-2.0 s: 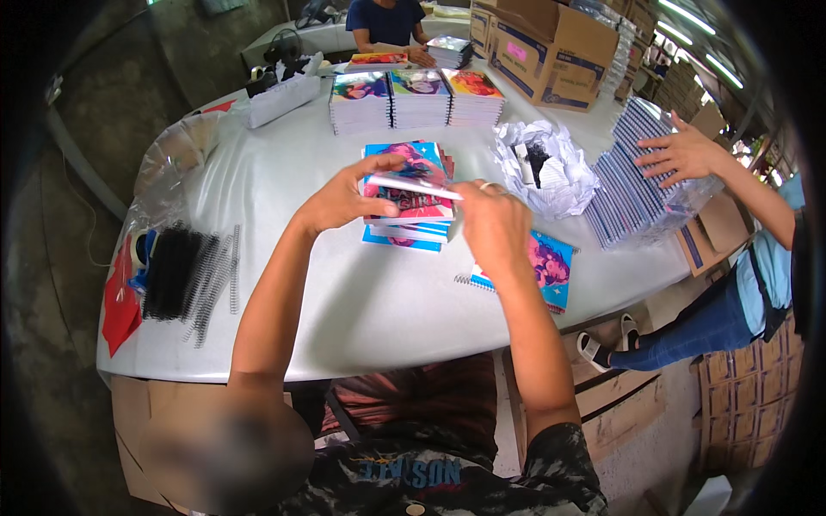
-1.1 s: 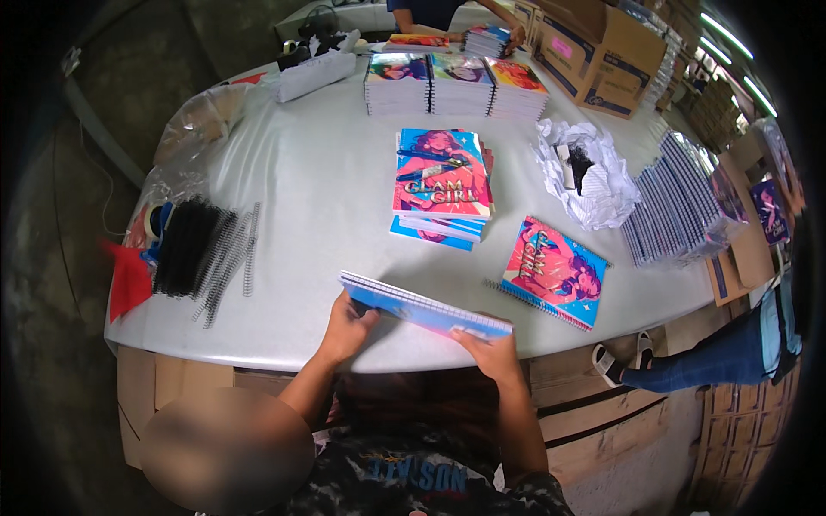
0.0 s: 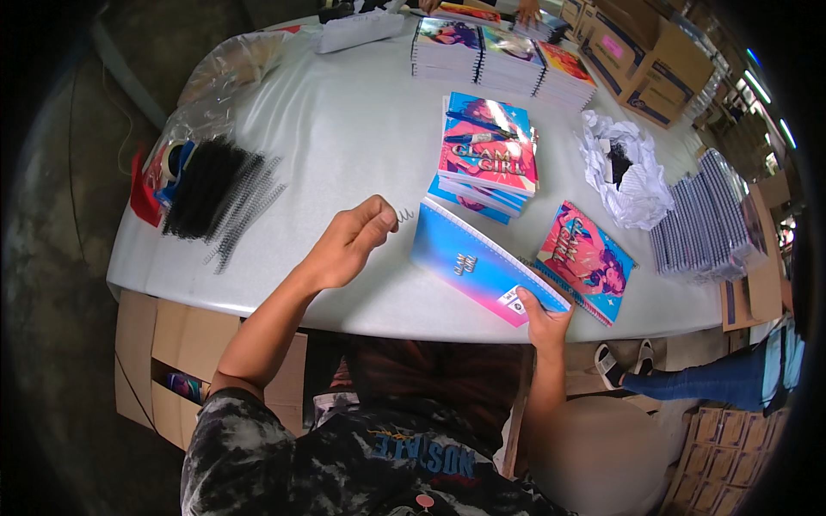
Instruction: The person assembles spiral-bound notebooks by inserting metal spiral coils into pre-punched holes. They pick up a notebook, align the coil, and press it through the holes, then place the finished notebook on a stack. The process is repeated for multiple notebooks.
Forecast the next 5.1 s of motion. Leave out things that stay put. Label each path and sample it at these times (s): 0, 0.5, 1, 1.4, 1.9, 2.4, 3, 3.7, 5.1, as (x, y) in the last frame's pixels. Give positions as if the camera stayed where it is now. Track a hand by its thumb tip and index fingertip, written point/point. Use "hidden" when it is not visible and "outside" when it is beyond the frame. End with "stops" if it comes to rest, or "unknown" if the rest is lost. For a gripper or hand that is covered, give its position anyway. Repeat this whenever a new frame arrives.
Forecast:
pink and blue Glam Girl notebook: (480, 264) (480, 271) (482, 280) (476, 288) (460, 296) (443, 303) (435, 301) (436, 312) (440, 269)
black spiral coil: (399, 218) (381, 211) (393, 215) (395, 227) (384, 233) (344, 229) (349, 223) (363, 252) (398, 260)
left hand: (391, 214)/(392, 230) (406, 202)/(400, 209) (414, 220)/(421, 195) (394, 234)/(403, 212) (397, 248)/(418, 183) (401, 330)/(397, 240) (400, 344)/(372, 242) (432, 352)/(425, 268) (429, 393)/(457, 345)
right hand: (520, 290)/(525, 270) (517, 294)/(514, 278) (511, 304)/(512, 284) (496, 312)/(494, 290) (482, 322)/(483, 299) (457, 332)/(465, 310) (470, 323)/(462, 307) (439, 327)/(445, 302) (441, 316)/(452, 289)

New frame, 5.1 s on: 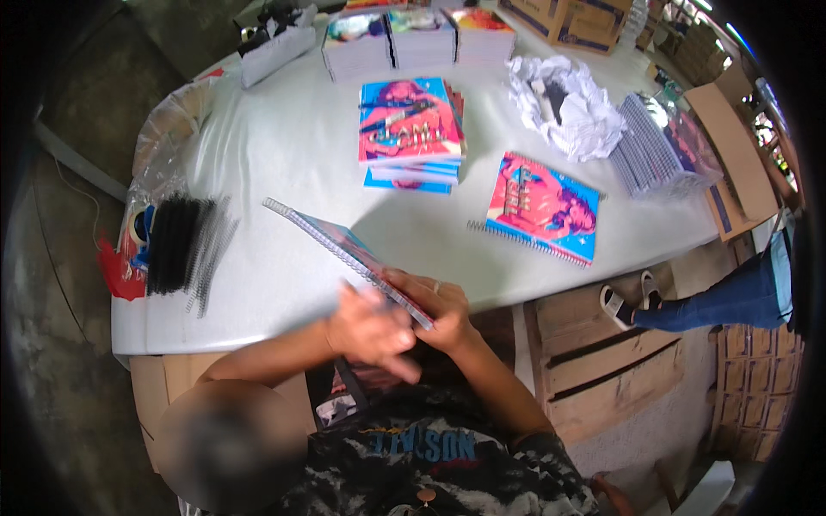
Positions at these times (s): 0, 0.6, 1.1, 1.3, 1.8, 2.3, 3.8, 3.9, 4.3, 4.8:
pink and blue Glam Girl notebook: (351, 255) (421, 327) (440, 337) (438, 324) (557, 192) (545, 210) stops
pink and blue Glam Girl notebook: (408, 119) (408, 119) (408, 119) (408, 119) (408, 119) (408, 119) (421, 244) (418, 248) (419, 275) (450, 264)
black spiral coil: (346, 258) (436, 276) (450, 275) (450, 279) (570, 267) (538, 247) stops
left hand: (409, 379)/(409, 325) (391, 298)/(404, 280) (432, 281)/(441, 275) (431, 286)/(438, 280) (493, 206)/(478, 170) (500, 238)/(500, 200) (411, 284)/(430, 265) (401, 284)/(419, 259) (366, 279)/(364, 260) (327, 139)/(330, 126)
right hand: (395, 301)/(391, 271) (418, 313)/(417, 264) (449, 291)/(449, 286) (453, 292)/(456, 279) (636, 255)/(652, 243) (575, 251)/(600, 248) (450, 274)/(446, 229) (453, 284)/(448, 243) (451, 288)/(451, 274) (494, 275)/(491, 258)

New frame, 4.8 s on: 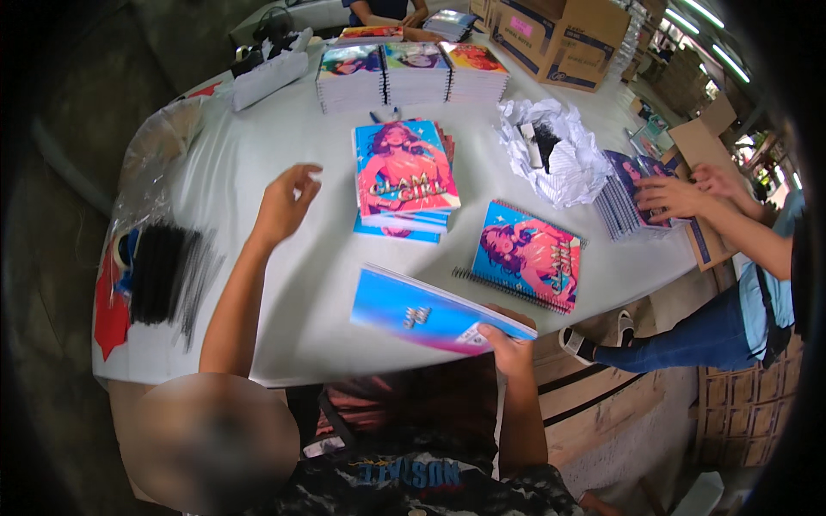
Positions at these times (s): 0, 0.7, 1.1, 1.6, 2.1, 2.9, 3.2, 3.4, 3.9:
pink and blue Glam Girl notebook: (435, 313) (437, 324) (437, 316) (446, 306) (415, 312) (421, 311) (424, 303) (427, 301) (434, 301)
pink and blue Glam Girl notebook: (404, 168) (404, 168) (423, 162) stops
black spiral coil: hidden hidden hidden hidden hidden hidden (242, 284) (301, 294) (346, 268)
blue-handled pliers: (385, 116) (356, 103) (408, 137) (402, 146) stops
left hand: (316, 184)/(319, 170) (338, 113)/(335, 109) (391, 158)/(396, 149) (215, 283)/(200, 283) (188, 310)/(178, 308) (173, 298)/(166, 301) (238, 287)/(245, 271) (301, 283)/(308, 270) (342, 253)/(339, 282)
right hand: (479, 327)/(477, 310) (476, 328)/(472, 310) (479, 318)/(476, 303) (484, 316)/(482, 301) (453, 328)/(448, 307) (461, 329)/(455, 309) (466, 322)/(460, 304) (470, 318)/(467, 298) (470, 324)/(469, 304)

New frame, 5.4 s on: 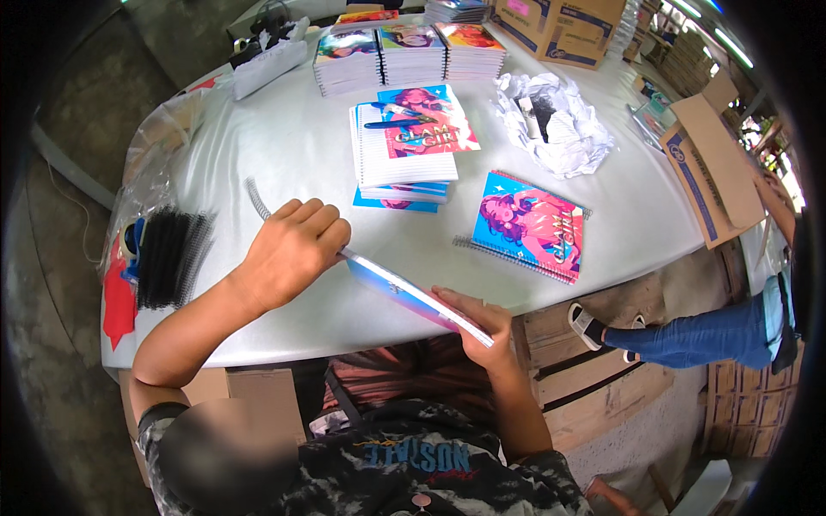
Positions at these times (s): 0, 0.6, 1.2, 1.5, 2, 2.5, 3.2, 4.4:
pink and blue Glam Girl notebook: (413, 294) (411, 300) (373, 316) (378, 320) (358, 316) (389, 303) (389, 316) (394, 276)
black spiral coil: (268, 215) (320, 236) (256, 258) (271, 263) (280, 275) (299, 249) (322, 274) (356, 271)
left hand: (329, 260)/(333, 241) (357, 275)/(333, 207) (346, 322)/(275, 241) (353, 335)/(293, 256) (360, 358)/(290, 277) (383, 334)/(346, 256) (390, 342)/(349, 269) (418, 392)/(418, 321)
right hand: (451, 313)/(442, 293) (442, 320)/(439, 297) (417, 337)/(413, 314) (414, 334)/(412, 310) (404, 336)/(398, 315) (412, 315)/(407, 287) (417, 314)/(402, 291) (398, 315)/(392, 283)

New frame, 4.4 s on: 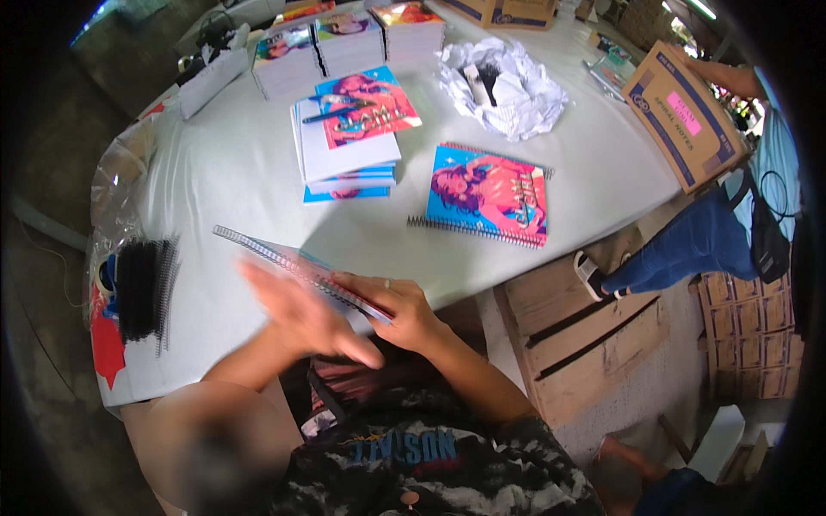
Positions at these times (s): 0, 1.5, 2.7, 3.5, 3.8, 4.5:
pink and blue Glam Girl notebook: (310, 271) (442, 257) (486, 184) (475, 190) stops
pink and blue Glam Girl notebook: (356, 120) (356, 120) (351, 125) (384, 148) (447, 133) (353, 253)
black spiral coil: (297, 270) (486, 248) (471, 221) (463, 227) stops
blue-handled pliers: (336, 107) (336, 107) (336, 107) (361, 128) (330, 118) (330, 118)
left hand: (392, 382)/(368, 311) (409, 238)/(403, 238) (330, 176)/(341, 155) (347, 139)/(344, 130) (309, 176)/(311, 105) (307, 277)/(303, 251)
right hand: (356, 306)/(342, 276) (463, 248)/(477, 229) (542, 218)/(558, 208) (412, 176)/(396, 161) (493, 191)/(490, 170) (395, 270)/(395, 253)

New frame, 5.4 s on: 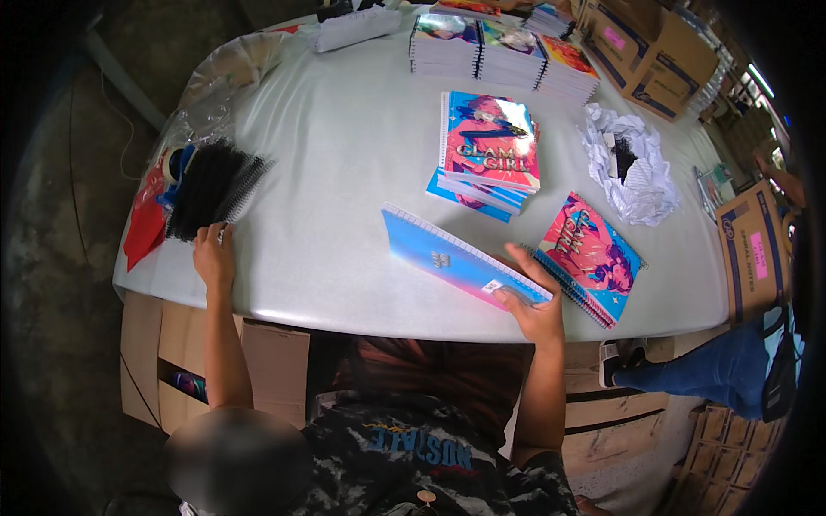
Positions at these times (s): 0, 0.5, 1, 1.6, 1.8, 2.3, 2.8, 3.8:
pink and blue Glam Girl notebook: (458, 261) (475, 256) (486, 256) (477, 264) (472, 269) (466, 274) (461, 277) (434, 302)
black spiral coil: (230, 217) (328, 216) (401, 196) (384, 199) (350, 190) (359, 207) (353, 216) (360, 242)
left hand: (226, 230)/(217, 222) (314, 214)/(324, 197) (400, 197)/(394, 208) (405, 216)/(413, 194) (397, 221)/(399, 203) (400, 216)/(406, 189) (387, 227)/(395, 207) (390, 314)/(339, 225)
right hand: (502, 281)/(502, 256) (515, 282)/(516, 260) (522, 278)/(524, 256) (511, 286)/(507, 266) (503, 291)/(499, 268) (495, 299)/(493, 276) (494, 300)/(488, 278) (460, 328)/(465, 300)

